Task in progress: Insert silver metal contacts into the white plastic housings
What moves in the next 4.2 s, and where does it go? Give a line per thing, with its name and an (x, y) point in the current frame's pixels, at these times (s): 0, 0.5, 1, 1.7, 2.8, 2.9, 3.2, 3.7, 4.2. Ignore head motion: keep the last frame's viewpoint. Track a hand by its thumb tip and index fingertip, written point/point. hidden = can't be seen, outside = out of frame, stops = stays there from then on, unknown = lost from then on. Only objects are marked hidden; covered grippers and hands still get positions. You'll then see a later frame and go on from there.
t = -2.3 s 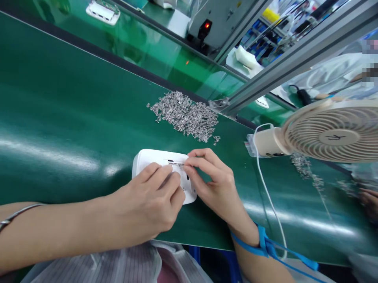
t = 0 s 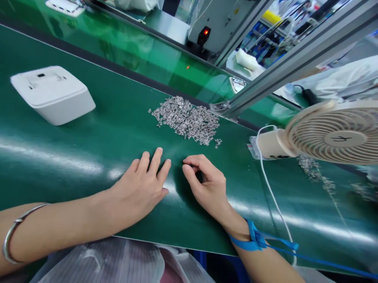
tangled silver metal contacts: hidden hidden hidden hidden (201, 150) (189, 159) (183, 165) (191, 163) (181, 177)
left hand: (164, 182)/(169, 160) (165, 185)/(169, 162) (165, 184)/(170, 162) (165, 186)/(169, 162) (165, 187)/(170, 162) (165, 187)/(169, 162) (165, 185)/(170, 162) (165, 187)/(177, 163) (170, 183)/(174, 180)
right hand: (186, 166)/(182, 168) (185, 168)/(181, 170) (185, 168)/(181, 170) (190, 166)/(186, 167) (205, 154)/(198, 150) (196, 162)/(187, 158) (191, 168)/(182, 165) (197, 171)/(191, 166) (183, 190)/(174, 183)

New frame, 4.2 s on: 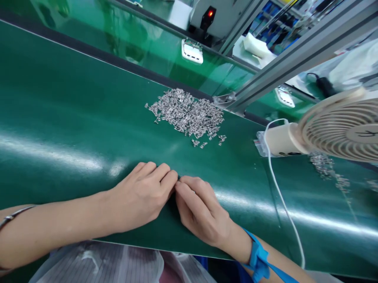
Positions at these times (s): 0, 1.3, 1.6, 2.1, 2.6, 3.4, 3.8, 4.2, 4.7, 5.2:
left hand: (167, 185)/(172, 180) (169, 179)/(170, 179) (169, 181)/(172, 179) (170, 182)/(169, 187) (169, 180)/(169, 182) (168, 183)/(170, 196) (177, 186)/(163, 197) (173, 184)/(159, 196) (173, 182)/(160, 193) (172, 179)/(165, 192)
right hand: (181, 192)/(171, 186) (182, 182)/(175, 185) (181, 184)/(173, 184) (179, 188)/(172, 186) (180, 185)/(175, 187) (179, 186)/(175, 190) (181, 189)/(175, 190) (181, 189)/(174, 189) (179, 187)/(174, 189) (181, 186)/(174, 187)

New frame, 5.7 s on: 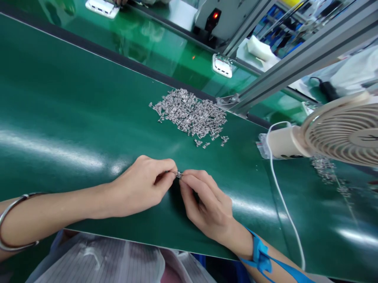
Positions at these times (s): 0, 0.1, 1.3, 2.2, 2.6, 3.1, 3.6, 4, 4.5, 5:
tangled silver metal contacts: (178, 175) (179, 174) (186, 178) (177, 175) (173, 174) (173, 174) hidden hidden hidden hidden
left hand: (171, 174)/(170, 188) (170, 173)/(170, 187) (170, 177)/(169, 182) (171, 180)/(164, 183) (166, 183)/(173, 135) (152, 134)/(145, 105) (160, 164)/(159, 138) (160, 171)/(162, 145) stops
right hand: (184, 184)/(179, 184) (185, 183)/(179, 185) (183, 180)/(181, 176) (183, 174)/(186, 181) (195, 168)/(201, 141) (145, 204)/(138, 173) (201, 139)/(205, 125) (234, 137)/(224, 135) (233, 139)/(228, 137) (241, 136)/(236, 136)

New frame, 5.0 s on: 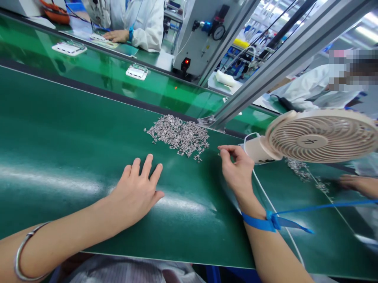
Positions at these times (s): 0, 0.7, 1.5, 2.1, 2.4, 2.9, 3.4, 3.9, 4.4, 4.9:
right hand: (223, 150)/(219, 150) (219, 154)/(220, 140) (203, 159)/(201, 161) (200, 160)/(197, 159) (201, 162)/(199, 166) (201, 165)/(197, 167) (203, 158)/(198, 159) (203, 161)/(199, 164) (209, 159)/(203, 159) (249, 163)/(246, 165)

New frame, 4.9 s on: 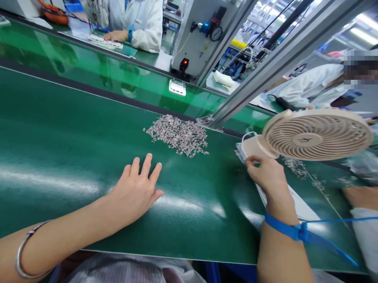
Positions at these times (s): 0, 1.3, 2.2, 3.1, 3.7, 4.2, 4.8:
white plastic housing: (289, 201) hidden (305, 211) (172, 181) (164, 176) (160, 179) (161, 179)
small silver metal contact: hidden hidden hidden (207, 168) (190, 174) (179, 177) (177, 178)
left hand: (159, 188)/(160, 164) (157, 193)/(160, 168) (156, 192)/(159, 169) (157, 180)/(172, 164) (174, 201)/(174, 189) (175, 213)/(181, 194) (176, 212)/(181, 192)

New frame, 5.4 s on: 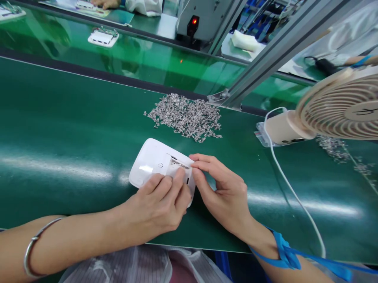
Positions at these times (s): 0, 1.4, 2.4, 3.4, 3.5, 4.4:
white plastic housing: (162, 170) (70, 138) stops
small silver metal contact: hidden hidden (199, 146) (189, 163) (188, 164) (179, 179)
left hand: (184, 202)/(185, 183) (159, 163)/(156, 144) (166, 179)/(167, 160) (174, 188)/(178, 165) (174, 188)/(177, 165) (174, 182)/(176, 177)
right hand: (196, 170)/(188, 170) (202, 152)/(201, 149) (204, 144)/(202, 149) (195, 170)/(183, 162) (194, 170)/(180, 161) (186, 183)/(176, 184)

